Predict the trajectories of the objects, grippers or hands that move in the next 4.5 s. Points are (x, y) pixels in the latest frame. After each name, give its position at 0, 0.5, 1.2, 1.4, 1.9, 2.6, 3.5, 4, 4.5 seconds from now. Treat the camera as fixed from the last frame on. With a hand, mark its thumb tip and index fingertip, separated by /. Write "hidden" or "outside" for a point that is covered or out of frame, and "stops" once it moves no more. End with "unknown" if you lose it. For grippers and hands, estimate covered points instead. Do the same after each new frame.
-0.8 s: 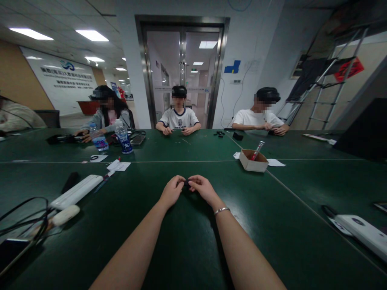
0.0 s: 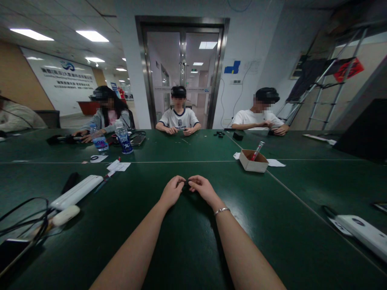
right hand: (188, 183)/(189, 180) (188, 183)/(189, 180) (187, 183)/(189, 180) (187, 183)/(189, 180) (188, 183)/(189, 180) (188, 183)/(189, 180) (188, 183)/(189, 180) (188, 182)/(189, 180) (186, 191)/(186, 187)

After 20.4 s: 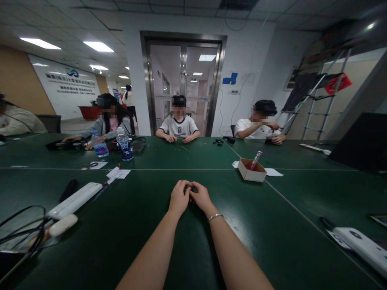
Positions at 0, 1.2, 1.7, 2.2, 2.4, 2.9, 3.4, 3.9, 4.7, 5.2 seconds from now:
left hand: (189, 188)/(192, 187) (187, 186)/(188, 183) (187, 185)/(188, 185) (187, 183)/(187, 189) (186, 183)/(186, 189) (189, 186)/(189, 185) (187, 183)/(186, 183) (186, 184)/(188, 185) (183, 182)/(187, 186) (186, 184)/(187, 184)
right hand: (189, 191)/(187, 188) (193, 188)/(192, 182) (193, 186)/(193, 182) (193, 187)/(192, 182) (192, 190)/(191, 183) (194, 183)/(194, 186) (193, 184)/(193, 186) (193, 185)/(191, 185) (190, 193)/(190, 186) (192, 188)/(192, 184)

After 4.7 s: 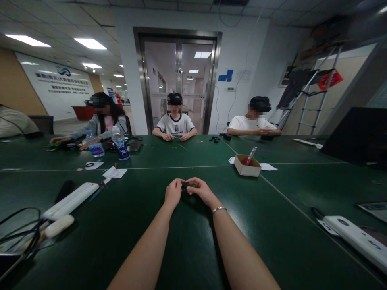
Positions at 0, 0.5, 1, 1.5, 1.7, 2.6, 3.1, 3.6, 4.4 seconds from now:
left hand: (180, 179)/(184, 183) (183, 181)/(183, 181) (180, 178)/(182, 191) (181, 181)/(182, 180) (183, 181)/(184, 180) (182, 178)/(184, 188) (184, 179)/(184, 186) (183, 181)/(184, 179) (183, 181)/(185, 180)
right hand: (187, 189)/(186, 183) (189, 185)/(189, 180) (188, 189)/(187, 182) (189, 184)/(189, 180) (190, 182)/(190, 179) (190, 185)/(189, 180) (190, 182)/(190, 179) stops

